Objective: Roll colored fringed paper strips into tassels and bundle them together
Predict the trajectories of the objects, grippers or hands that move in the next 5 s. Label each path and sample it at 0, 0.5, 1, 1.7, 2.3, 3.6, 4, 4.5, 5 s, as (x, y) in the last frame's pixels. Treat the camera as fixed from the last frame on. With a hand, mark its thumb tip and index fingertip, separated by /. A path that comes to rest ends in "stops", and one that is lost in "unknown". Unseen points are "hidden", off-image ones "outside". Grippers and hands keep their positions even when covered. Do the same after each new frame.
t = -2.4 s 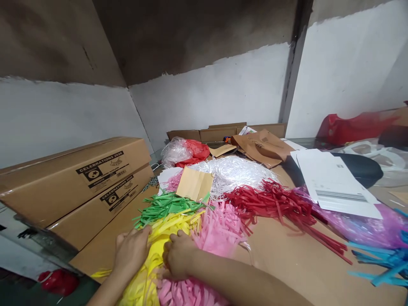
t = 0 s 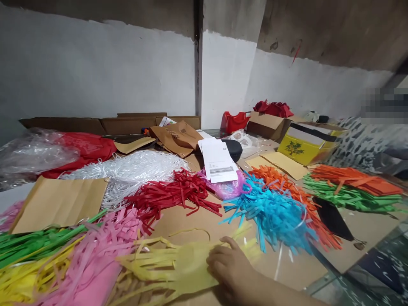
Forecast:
yellow fringed paper sheet: (191, 267) (192, 261) (193, 259) (196, 257) (192, 254) (193, 251) (193, 250) (195, 247) (192, 250)
right hand: (217, 284)/(211, 277) (211, 267)/(213, 271) (210, 253)/(215, 258) (208, 261)/(205, 256) (207, 245)/(210, 250) (209, 241)/(210, 242) (210, 243)/(208, 240) (204, 243)/(203, 241) (205, 246)/(208, 244)

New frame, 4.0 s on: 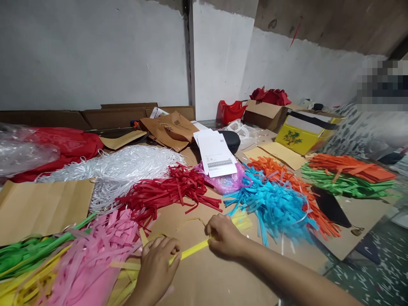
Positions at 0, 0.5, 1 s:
left hand: (176, 254)/(179, 257) (184, 252)/(187, 255) (178, 257)/(178, 259)

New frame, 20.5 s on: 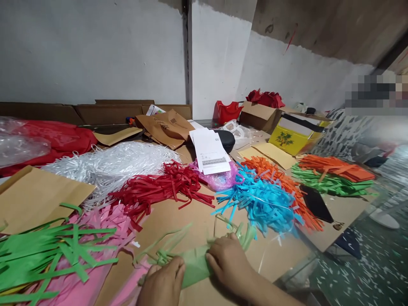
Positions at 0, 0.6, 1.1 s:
green fringed paper sheet: (195, 265) (196, 262) (196, 255)
left hand: (176, 263)/(180, 271) (178, 255)/(177, 262) (183, 271)/(188, 269)
right hand: (210, 255)/(214, 263) (207, 246)/(212, 251) (211, 256)/(213, 258)

